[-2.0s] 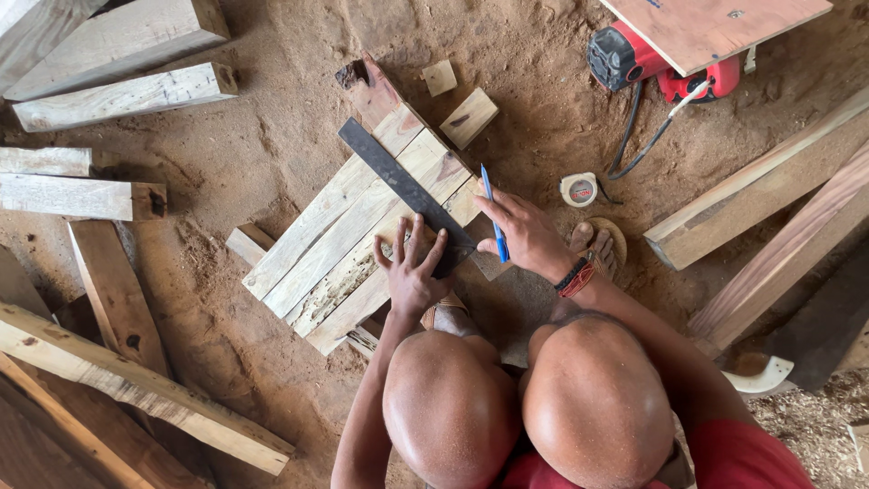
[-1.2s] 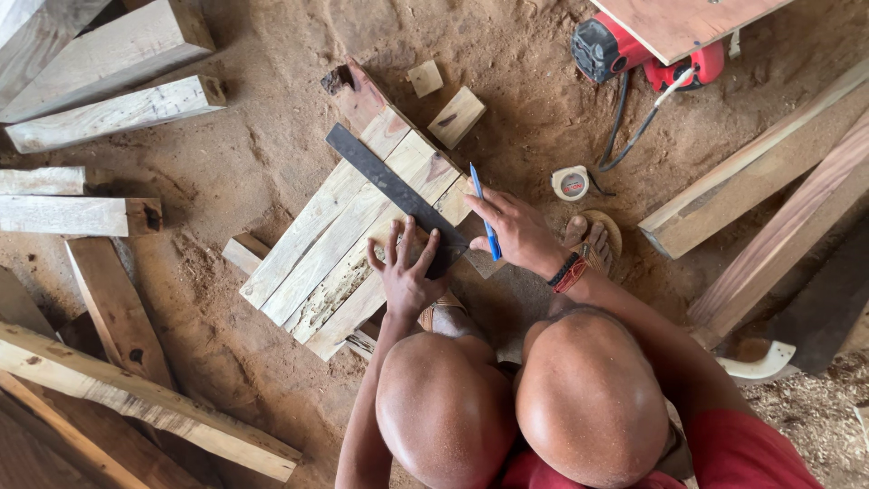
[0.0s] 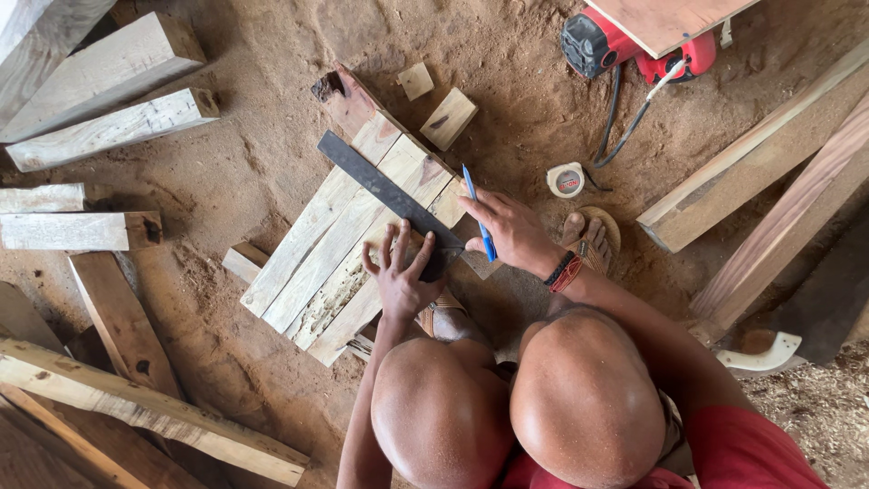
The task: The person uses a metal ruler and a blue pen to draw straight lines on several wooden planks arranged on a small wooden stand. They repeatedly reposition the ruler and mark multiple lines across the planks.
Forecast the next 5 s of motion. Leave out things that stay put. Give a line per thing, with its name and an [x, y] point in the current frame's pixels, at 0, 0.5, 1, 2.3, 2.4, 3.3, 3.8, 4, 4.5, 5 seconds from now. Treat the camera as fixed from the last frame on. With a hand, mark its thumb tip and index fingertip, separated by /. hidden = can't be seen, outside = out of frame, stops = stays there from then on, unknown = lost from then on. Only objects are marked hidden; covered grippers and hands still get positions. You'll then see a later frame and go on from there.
blue pen: [479, 213] [480, 213] [479, 212] [432, 187] [433, 188] [432, 177] [383, 163] [377, 160] [384, 173] [465, 245]
left hand: [446, 276]/[434, 234] [444, 276]/[435, 234] [445, 276]/[435, 234] [436, 305]/[414, 218] [433, 306]/[414, 218] [434, 306]/[421, 220] stops
right hand: [467, 249]/[462, 192] [468, 248]/[463, 193] [467, 247]/[462, 191] [423, 223]/[420, 163] [421, 223]/[419, 162] [417, 208]/[413, 166] [360, 162]/[360, 153] [358, 164]/[359, 150] [368, 179]/[362, 161] [449, 249]/[443, 233]

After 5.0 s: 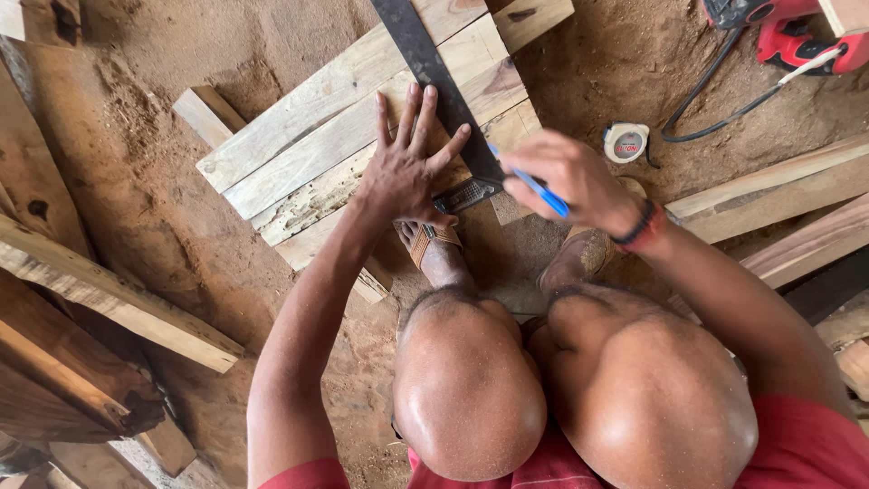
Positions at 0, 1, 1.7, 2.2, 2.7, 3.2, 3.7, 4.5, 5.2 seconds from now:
dark metal try square ruler: [437, 84] [431, 78] [431, 105] [608, 178] [606, 201] [555, 165] [573, 194] stops
blue pen: [530, 182] [501, 128] [593, 241] [589, 218] [652, 249] [588, 203] [623, 140] [569, 149] [531, 155]
pale wooden plank with dark smudge: [353, 220] [353, 220] [353, 220] [353, 220] [353, 220] [407, 193] [410, 186] [407, 207] [383, 192]
left hand: [450, 235]/[471, 126] [454, 233]/[469, 124] [457, 231]/[471, 200] [495, 267]/[524, 252] [399, 238]/[381, 203] [296, 250]/[295, 246] [290, 234]/[290, 230] [293, 261]/[279, 231] [270, 249]/[250, 243]
right hand: [510, 182]/[504, 159] [481, 127]/[470, 106] [578, 245]/[572, 227] [587, 229]/[582, 204] [635, 223]/[646, 220] [567, 207]/[589, 179] [611, 157]/[625, 118] [539, 169]/[569, 120] [504, 177]/[523, 123]

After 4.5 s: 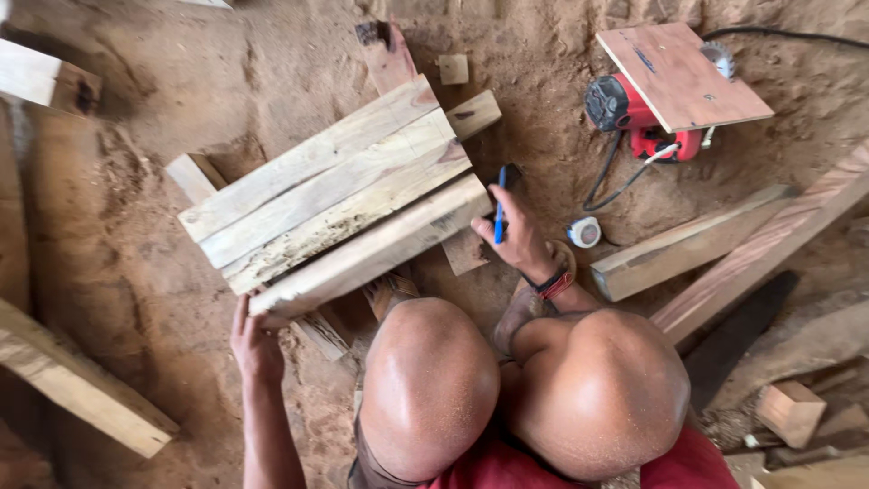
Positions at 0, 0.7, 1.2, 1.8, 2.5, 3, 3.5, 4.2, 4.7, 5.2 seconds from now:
dark metal try square ruler: [513, 190] [513, 190] [507, 229] [480, 219] [447, 205] stops
blue pen: [500, 205] [469, 200] [530, 252] [527, 249] [497, 230] [491, 231] [491, 230] [489, 231] [522, 203] [470, 159]
pale wooden plank with dark smudge: [371, 250] [351, 235] [332, 215] stops
left hand: [258, 313]/[248, 287] [236, 304]/[216, 303] [361, 267]/[338, 236] [428, 182]/[405, 134] [413, 190]/[380, 126] [401, 185]/[386, 120] [407, 187]/[386, 119] [416, 183]/[384, 117] [414, 183]/[386, 118] [407, 186]/[388, 120]
right hand: [478, 221]/[497, 184] [449, 219]/[460, 175] [528, 263]/[533, 238] [508, 260]/[494, 242] [467, 244]/[465, 233] [464, 244]/[462, 229] [465, 242]/[460, 226] [461, 243]/[458, 223] [501, 190]/[490, 188] [455, 151]/[449, 148]

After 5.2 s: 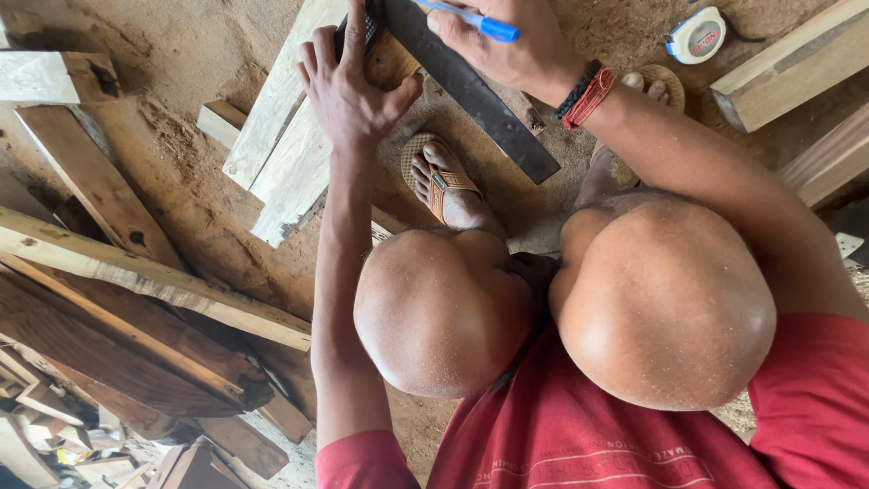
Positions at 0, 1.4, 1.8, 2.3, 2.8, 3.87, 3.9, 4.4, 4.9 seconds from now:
dark metal try square ruler: [468, 87] [443, 112] [438, 109] [440, 107] [438, 105] [438, 100] [438, 101] [440, 117] [444, 121]
blue pen: [468, 18] [509, 122] [524, 79] [491, 35] [488, 34] [476, 42] [470, 42] [458, 77] [520, 106]
left hand: [410, 78]/outside [389, 101]/[330, 28] [390, 98]/[335, 28] [399, 96]/[334, 25] [398, 91]/[330, 21] [400, 86]/[329, 23] [401, 86]/[329, 23] [412, 99]/[346, 42] [413, 95]/[362, 43]
right hand: [440, 14]/[435, 10] [483, 148]/[488, 144] [489, 77]/[485, 94] [458, 33]/[443, 28] [460, 32]/[445, 27] [450, 37]/[438, 33] [446, 36]/[434, 30] [437, 77]/[433, 73] [492, 117]/[503, 129]

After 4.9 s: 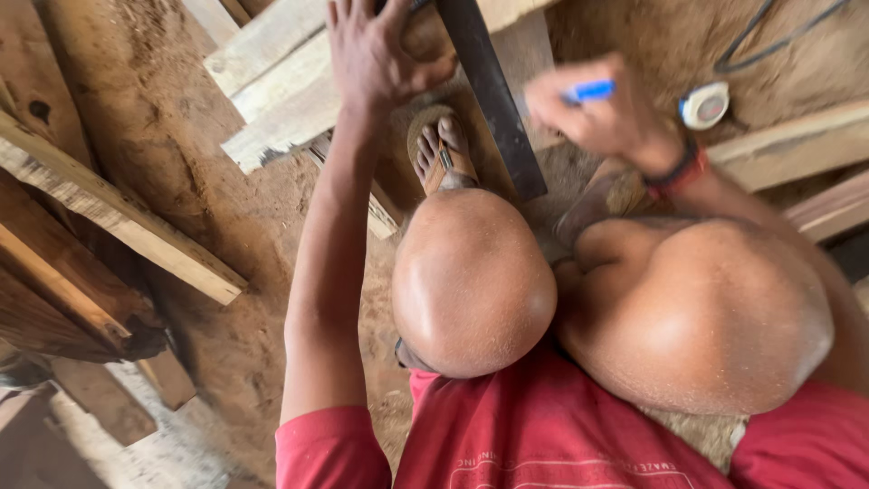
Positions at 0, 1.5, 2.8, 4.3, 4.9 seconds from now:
dark metal try square ruler: [489, 88] [676, 84] [656, 45] [683, 39] [483, 37]
blue pen: [573, 95] [717, 155] [603, 19] [687, 92] [570, 5]
pale wooden plank with dark smudge: [346, 88] [435, 168] [430, 116] [418, 120] [418, 120]
pale worm-eaten wooden plank: hidden [376, 99] [376, 99] [393, 148] [378, 147]
left hand: [453, 54]/outside [442, 160]/[456, 116] [291, 164]/[282, 163] [414, 162]/[386, 97] [432, 98]/[444, 53]
right hand: [542, 98]/[546, 115] [672, 137]/[661, 122] [555, 46]/outside [661, 96]/[691, 60] [531, 60]/outside

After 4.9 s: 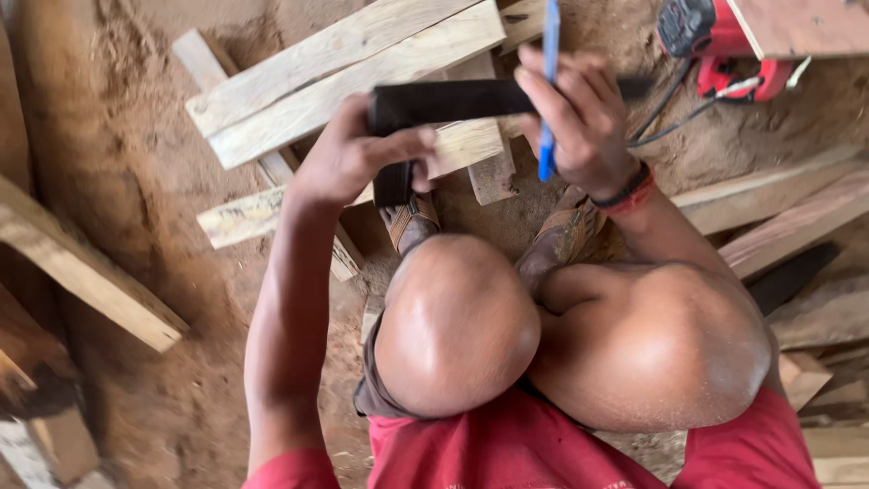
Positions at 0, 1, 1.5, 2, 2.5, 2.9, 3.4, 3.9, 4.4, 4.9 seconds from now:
dark metal try square ruler: [475, 99] [434, 71] [437, 73] [433, 79] [433, 78] [429, 73] [429, 77] [425, 73] [423, 74] [436, 67]
blue pen: [549, 88] [508, 108] [528, 80] [524, 105] [521, 105] [518, 104] [521, 100] [504, 115] [529, 118] [539, 111]
left hand: [432, 137]/[439, 105] [438, 186]/[467, 137] [434, 171]/[471, 127] [439, 172]/[469, 124] [442, 177]/[470, 125] [442, 172]/[469, 119] [441, 179]/[470, 127] [441, 170]/[471, 120] stops
right hand: [515, 122]/[528, 73] [501, 133]/[488, 89] [507, 101]/[504, 65] [504, 110]/[495, 92] [502, 113]/[496, 86] [502, 114]/[496, 82] [501, 104]/[499, 81] [487, 120]/[488, 93] [507, 117]/[500, 91] [514, 104]/[504, 86]

